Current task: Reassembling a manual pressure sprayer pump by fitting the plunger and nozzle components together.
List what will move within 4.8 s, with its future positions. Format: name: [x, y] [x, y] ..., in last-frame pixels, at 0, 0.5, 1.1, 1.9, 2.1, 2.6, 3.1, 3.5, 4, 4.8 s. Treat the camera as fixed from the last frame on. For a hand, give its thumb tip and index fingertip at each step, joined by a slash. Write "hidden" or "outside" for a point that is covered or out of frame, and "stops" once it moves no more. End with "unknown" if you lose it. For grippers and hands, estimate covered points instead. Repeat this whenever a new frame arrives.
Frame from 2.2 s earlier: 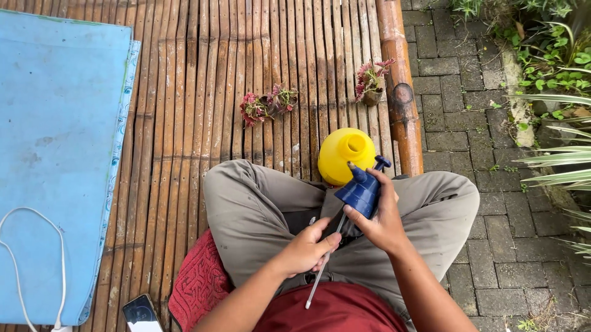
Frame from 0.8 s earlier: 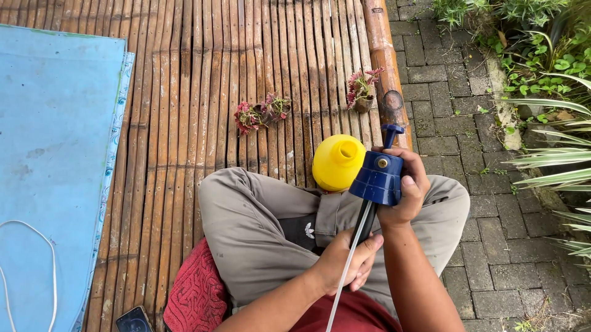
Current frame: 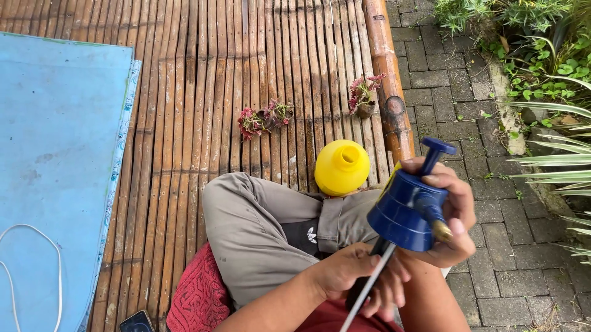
blue sprayer pump head with plunger and tube: [404, 216] [433, 228] [435, 213] [438, 203] [441, 201] [432, 199] [442, 202] [416, 201] [380, 193] [322, 211]
left hand: [382, 260]/[407, 281] [381, 274]/[395, 293] [382, 264]/[404, 276] [382, 269]/[413, 288] [386, 257]/[401, 271] [385, 255]/[395, 260] [382, 260]/[416, 280] [392, 265]/[376, 289] [392, 250]/[374, 243] [317, 208]/[309, 186]
right hand: [455, 224]/[428, 184] [516, 264]/[482, 204] [504, 249]/[475, 186] [482, 218]/[476, 175] [486, 216]/[482, 175] [478, 214]/[469, 171] [488, 215]/[482, 177] [463, 211]/[443, 170] [402, 193]/[392, 165] [368, 235]/[356, 215]

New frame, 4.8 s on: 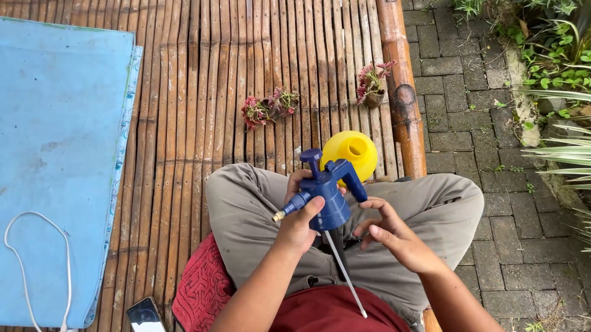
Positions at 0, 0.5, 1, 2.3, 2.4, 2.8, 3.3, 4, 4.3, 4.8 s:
blue sprayer pump head with plunger and tube: [327, 203] [296, 186] [306, 193] [304, 191] [300, 185] [286, 181] [277, 174] stops
left hand: [321, 200]/[313, 177] [271, 171]/[299, 166] [283, 171]/[313, 170] [292, 169]/[297, 170] [286, 163]/[296, 167] [268, 159]/[279, 170] [263, 154]/[275, 165] [262, 154]/[273, 163] stops
right hand: [373, 228]/[361, 207] [382, 235]/[358, 215] [371, 220]/[340, 228] [333, 234]/[327, 239] [334, 236]/[324, 223] [329, 220]/[328, 205] [297, 208]/[303, 195] [301, 206]/[305, 190] [301, 188]/[304, 182] [297, 190]/[299, 181]

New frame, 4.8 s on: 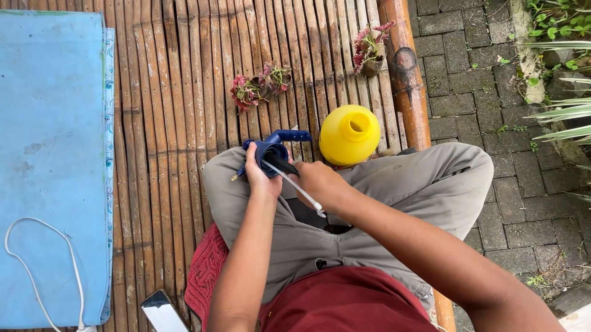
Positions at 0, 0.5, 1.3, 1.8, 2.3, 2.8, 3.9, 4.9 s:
blue sprayer pump head with plunger and tube: [272, 158] [274, 159] [271, 161] [272, 164] [324, 187] [326, 209] [335, 293] [299, 189]
left hand: [252, 141]/[270, 146] [254, 143]/[269, 149] [251, 144]/[269, 147] [253, 149]/[272, 149] [328, 184]/[328, 165] [323, 210]/[333, 174] outside/[334, 283] [277, 168]/[292, 150]
right hand: [296, 177]/[297, 167] [316, 180]/[303, 162] [295, 183]/[305, 179] [297, 183]/[301, 180] [336, 223]/[334, 218] [343, 245]/[338, 250] [350, 314]/[349, 270] [345, 234]/[322, 251]

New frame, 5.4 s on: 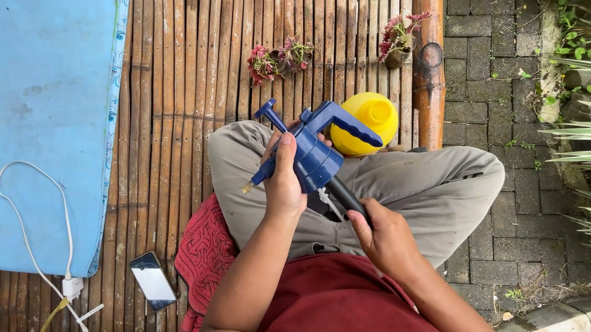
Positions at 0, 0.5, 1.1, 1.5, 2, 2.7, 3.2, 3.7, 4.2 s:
blue sprayer pump head with plunger and tube: [314, 160] [322, 168] [327, 167] [324, 175] [355, 219] [358, 237] [348, 236] stops
left hand: [288, 136]/[303, 128] [295, 144]/[312, 128] [303, 142]/[317, 126] [319, 157]/[329, 132] [367, 266]/[393, 151] [376, 291]/[366, 222] [365, 285]/[347, 231] [364, 285]/[352, 235] [361, 281]/[338, 234]
right hand: [352, 216]/[358, 212] [346, 219]/[351, 225] [351, 216]/[356, 197] [366, 216]/[371, 195] [369, 244]/[373, 192] [378, 265]/[382, 222] [365, 265]/[366, 223] [368, 260]/[362, 234] [360, 269]/[359, 216]

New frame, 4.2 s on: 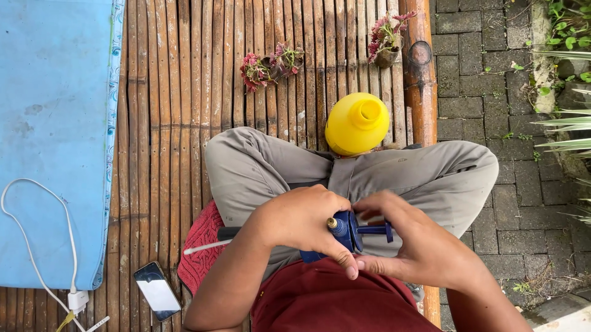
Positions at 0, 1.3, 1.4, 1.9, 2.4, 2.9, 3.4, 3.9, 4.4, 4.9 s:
blue sprayer pump head with plunger and tube: [337, 236] [331, 242] [331, 241] [334, 243] [339, 246] [339, 248] [341, 250] [339, 261] [341, 264] [344, 269]
left hand: [354, 278]/[333, 234] [347, 280]/[336, 241] [348, 275]/[336, 238] [353, 280]/[342, 242] [360, 282]/[344, 245] [354, 296]/[335, 242] [354, 302]/[339, 241] [356, 289]/[352, 263] [360, 284]/[361, 265] [359, 290]/[373, 268]
right hand: [355, 266]/[352, 215] [359, 264]/[350, 235] [360, 261]/[350, 242] [357, 268]/[355, 240] [363, 264]/[359, 249] [359, 269]/[356, 244] [356, 275]/[358, 234] [376, 279]/[362, 260] [379, 285]/[369, 254] [394, 300]/[372, 265]

